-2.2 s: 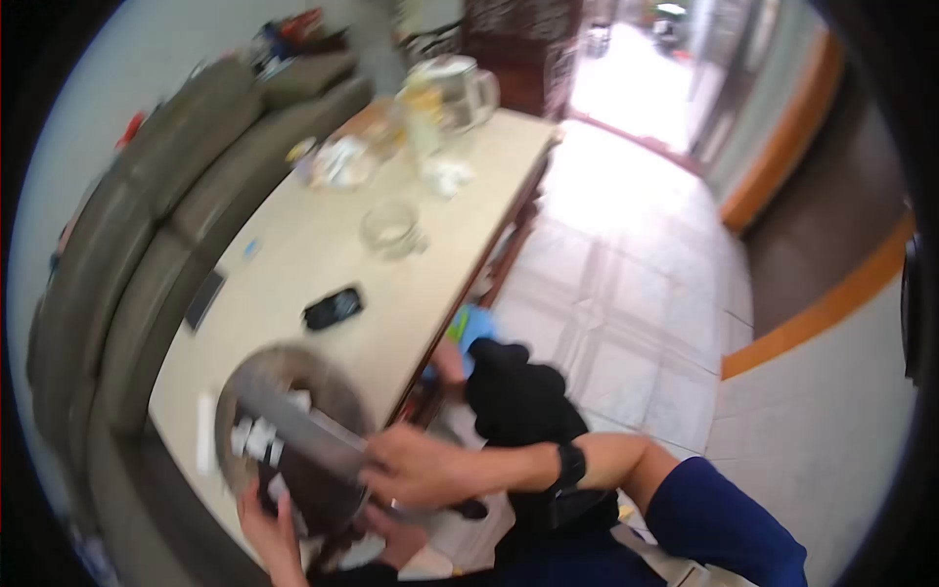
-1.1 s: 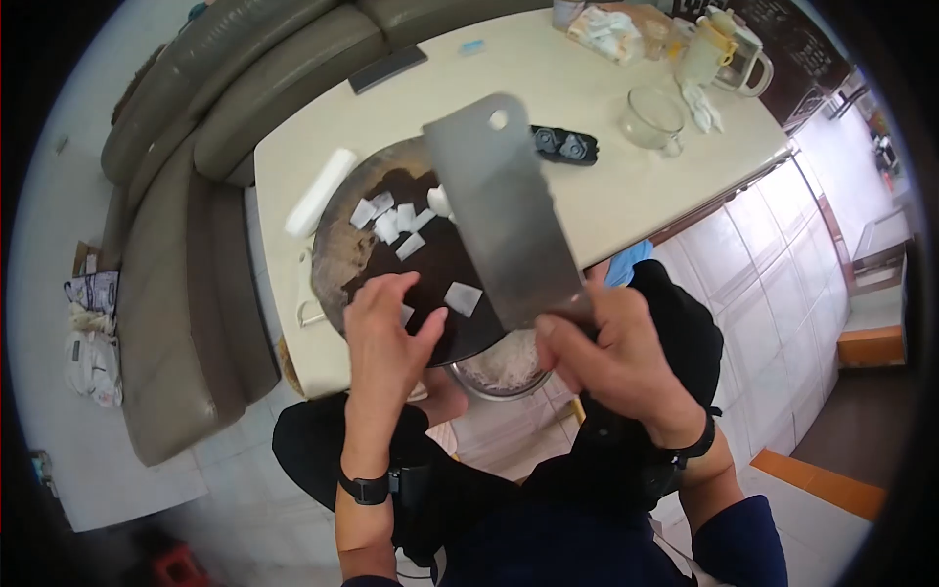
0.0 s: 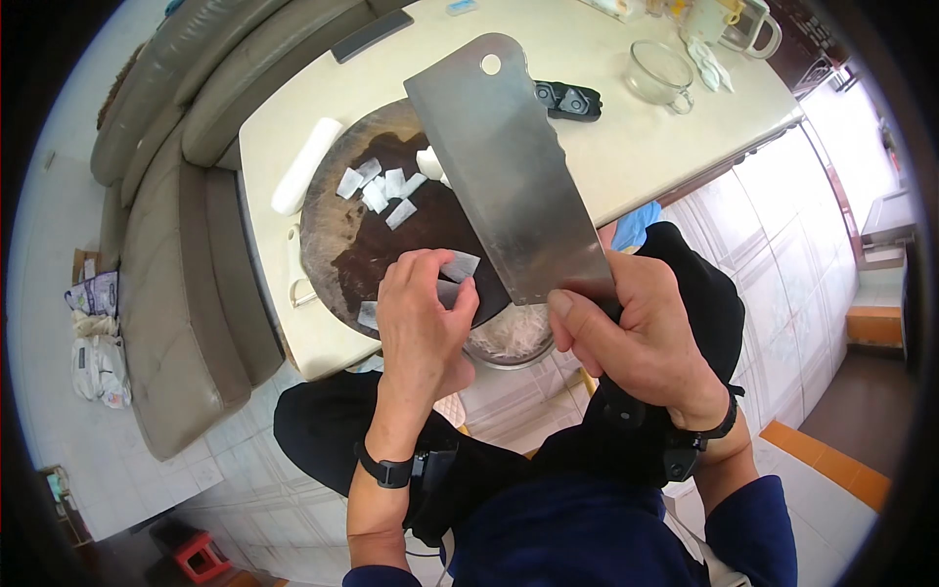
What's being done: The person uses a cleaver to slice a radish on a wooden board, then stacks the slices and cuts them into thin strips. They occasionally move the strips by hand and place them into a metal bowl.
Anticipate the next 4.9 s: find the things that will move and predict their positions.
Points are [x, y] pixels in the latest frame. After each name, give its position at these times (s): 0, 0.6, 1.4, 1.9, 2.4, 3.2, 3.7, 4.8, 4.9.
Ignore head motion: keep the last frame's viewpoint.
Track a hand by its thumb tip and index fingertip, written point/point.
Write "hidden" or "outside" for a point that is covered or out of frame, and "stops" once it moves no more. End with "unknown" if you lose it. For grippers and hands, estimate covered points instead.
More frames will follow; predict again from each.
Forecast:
steel cleaver with black handle: [508, 179] [512, 183] [512, 182] [512, 182] [508, 185] [428, 250] [431, 258] stops
thin white radish slice: [368, 314] [368, 314] [368, 314] [382, 316] [432, 316] hidden hidden hidden hidden
left hand: [464, 285]/[447, 258] [458, 292]/[432, 255] [448, 300]/[435, 282] [389, 326]/[376, 301] [435, 328]/[427, 309] [457, 301]/[451, 272] [473, 298]/[466, 274] stops
right hand: [563, 297]/[569, 322] [565, 302]/[572, 323] [571, 303]/[566, 312] [571, 302]/[556, 302] [570, 304]/[564, 311] [530, 292]/[532, 278] [540, 291]/[538, 278] [533, 293]/[529, 281] [531, 293]/[528, 283]

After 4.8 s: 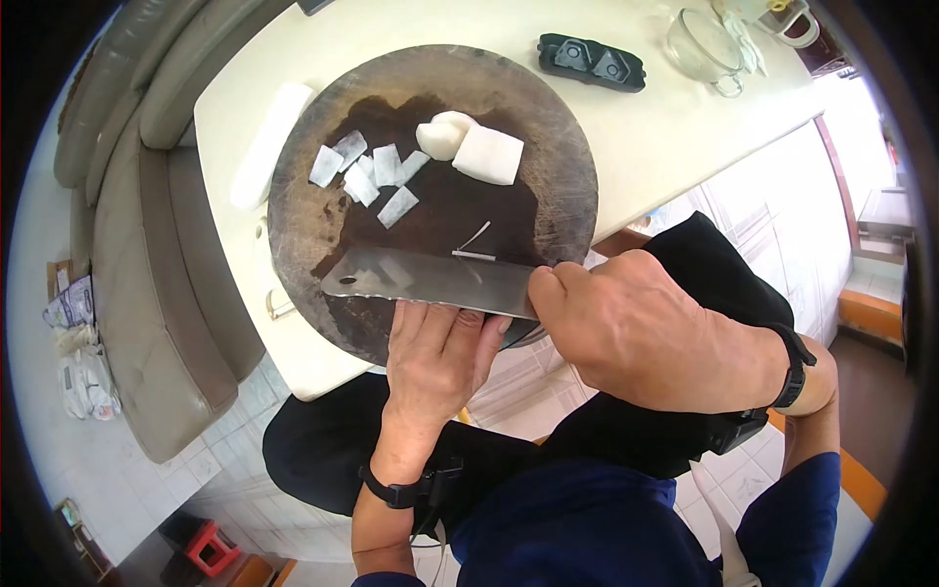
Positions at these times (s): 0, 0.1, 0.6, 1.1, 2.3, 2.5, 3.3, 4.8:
steel cleaver with black handle: [437, 282] [437, 281] [432, 286] [426, 289] stops
left hand: [499, 315]/[486, 290] [501, 314]/[486, 290] [496, 317]/[484, 298] [492, 319]/[478, 298] [488, 330]/[476, 302] [490, 331]/[478, 304] [484, 329]/[472, 300] [478, 330]/[472, 301]
right hand: [578, 325]/[576, 313] [576, 324]/[574, 314] [572, 332]/[574, 323] [575, 334]/[564, 319] [576, 340]/[563, 327] [557, 343]/[559, 341] [556, 337]/[565, 334] [542, 341]/[554, 333]

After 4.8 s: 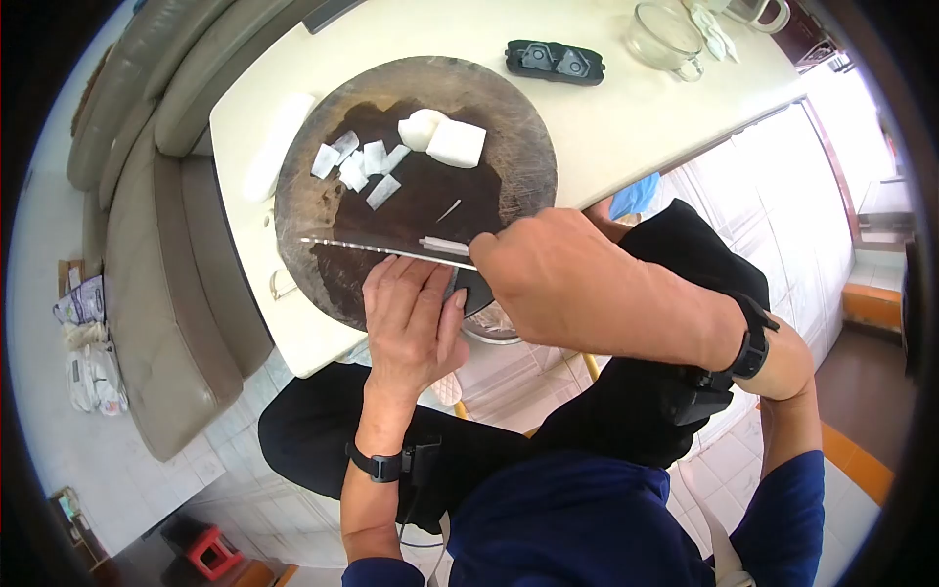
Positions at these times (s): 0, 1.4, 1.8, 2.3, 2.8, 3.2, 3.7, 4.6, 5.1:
steel cleaver with black handle: [399, 251] [405, 243] [406, 259] [403, 277] [396, 273] [386, 275] [382, 289] [397, 291] [391, 287]
left hand: [454, 298]/[446, 268] [459, 300]/[447, 267] [456, 301]/[445, 270] [454, 305]/[444, 286] [454, 313]/[445, 291] [457, 319]/[446, 296] [459, 322]/[446, 299] stops
right hand: [505, 297]/[516, 289] [520, 290]/[525, 282] [515, 302]/[518, 292] [525, 324]/[523, 316] [515, 315]/[511, 309] [493, 322]/[487, 310] [502, 333]/[490, 317] [523, 332]/[515, 317] [508, 329]/[508, 320]

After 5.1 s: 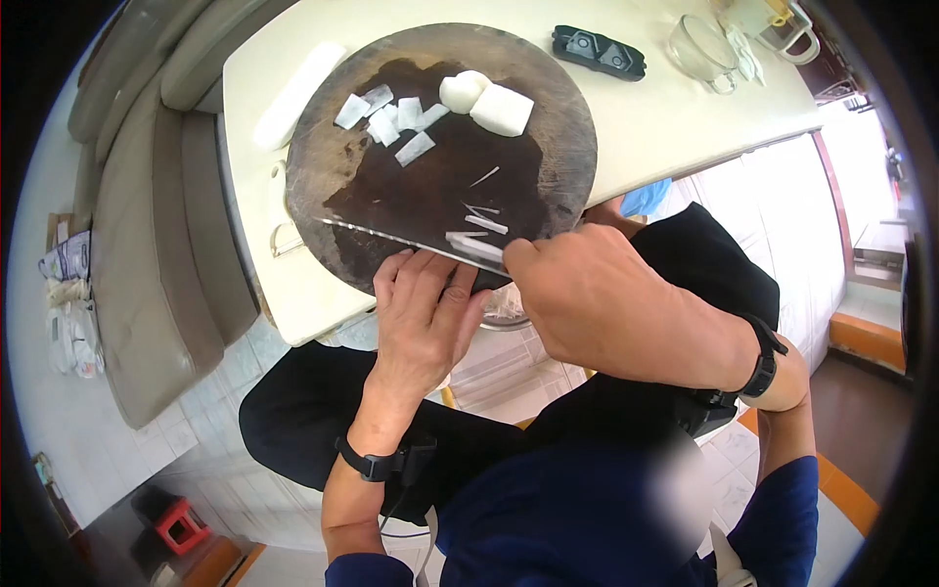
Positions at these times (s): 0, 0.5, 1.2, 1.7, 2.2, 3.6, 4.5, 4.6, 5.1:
steel cleaver with black handle: [420, 245] [414, 232] [421, 248] [413, 241] [423, 228] [403, 264] [410, 274] [403, 274] [407, 261]
left hand: [479, 302]/[467, 266] [473, 305]/[465, 272] [474, 305]/[467, 269] [471, 304]/[465, 270] [470, 306]/[465, 269] [471, 321]/[463, 293] [461, 323]/[457, 294] [458, 323]/[456, 297] [441, 317]/[451, 285]
right hand: [543, 303]/[544, 293] [535, 296]/[540, 288] [542, 309]/[546, 298] [535, 308]/[540, 299] [534, 297]/[537, 285] [526, 320]/[523, 301] [541, 342]/[535, 325] [534, 340]/[529, 326] [539, 314]/[538, 304]

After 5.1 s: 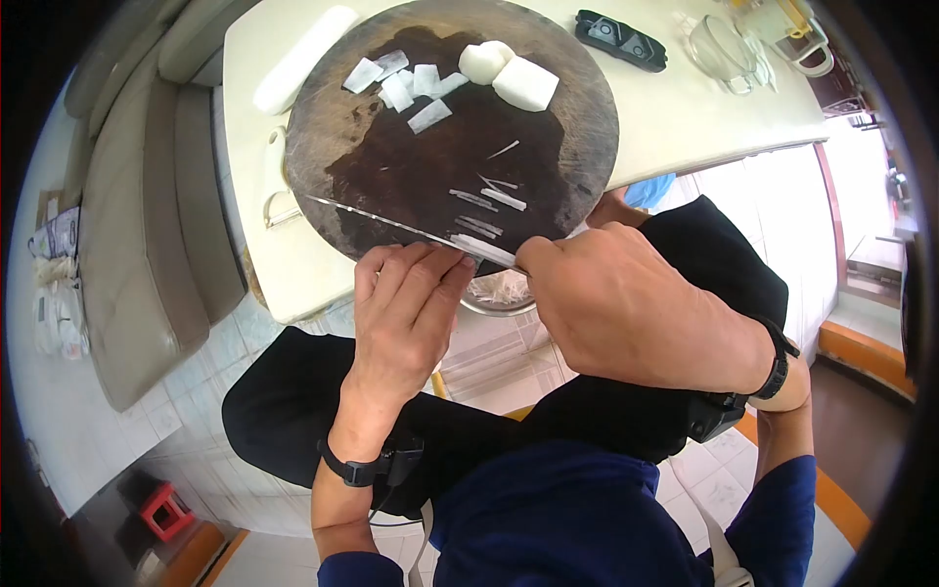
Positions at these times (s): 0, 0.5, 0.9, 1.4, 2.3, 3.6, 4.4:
steel cleaver with black handle: [420, 232] [411, 243] [419, 246] [410, 234] [422, 224] [400, 246] [411, 224]
right hand: [559, 296]/[560, 285] [548, 307]/[546, 291] [559, 325]/[557, 311] [547, 313]/[545, 301] [555, 300]/[563, 290] [530, 306]/[526, 289] [524, 303]/[534, 288]

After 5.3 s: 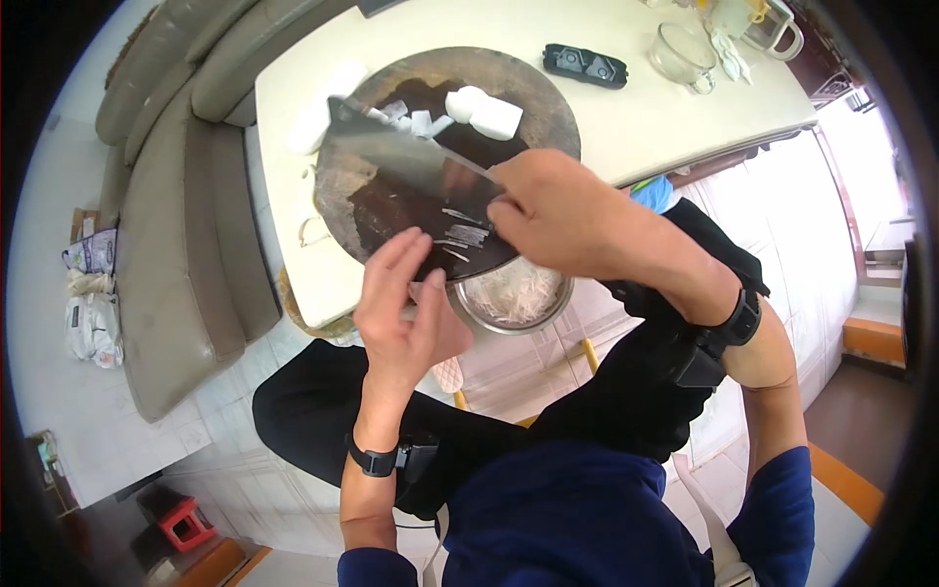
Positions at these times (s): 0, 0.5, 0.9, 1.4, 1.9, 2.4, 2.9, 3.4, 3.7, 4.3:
steel cleaver with black handle: [418, 158] [453, 115] [555, 45] [618, 45] [609, 63] [573, 141] [594, 123] [664, 121] [664, 128] [651, 126]
bunch of thin radish strips: [464, 236] [464, 236] [464, 236] [489, 218] [477, 251] [457, 280] [437, 311] [498, 315] [484, 300] hidden
left hand: [441, 278]/[422, 240] [379, 171]/[422, 146] [438, 183]/[452, 164] [517, 221]/[499, 190] [515, 269]/[493, 236] [489, 230]/[461, 252] [390, 235]/[418, 290] [485, 285]/[494, 295] [484, 281]/[489, 283] [481, 287]/[479, 281]
right hand: [498, 215]/[510, 217] [527, 181]/[545, 213] [603, 122]/[597, 156] [641, 113]/[630, 152] [632, 135]/[626, 168] [611, 217]/[624, 251] [625, 200]/[630, 239] [680, 191]/[659, 218] [678, 200]/[654, 224] [668, 202]/[650, 233]

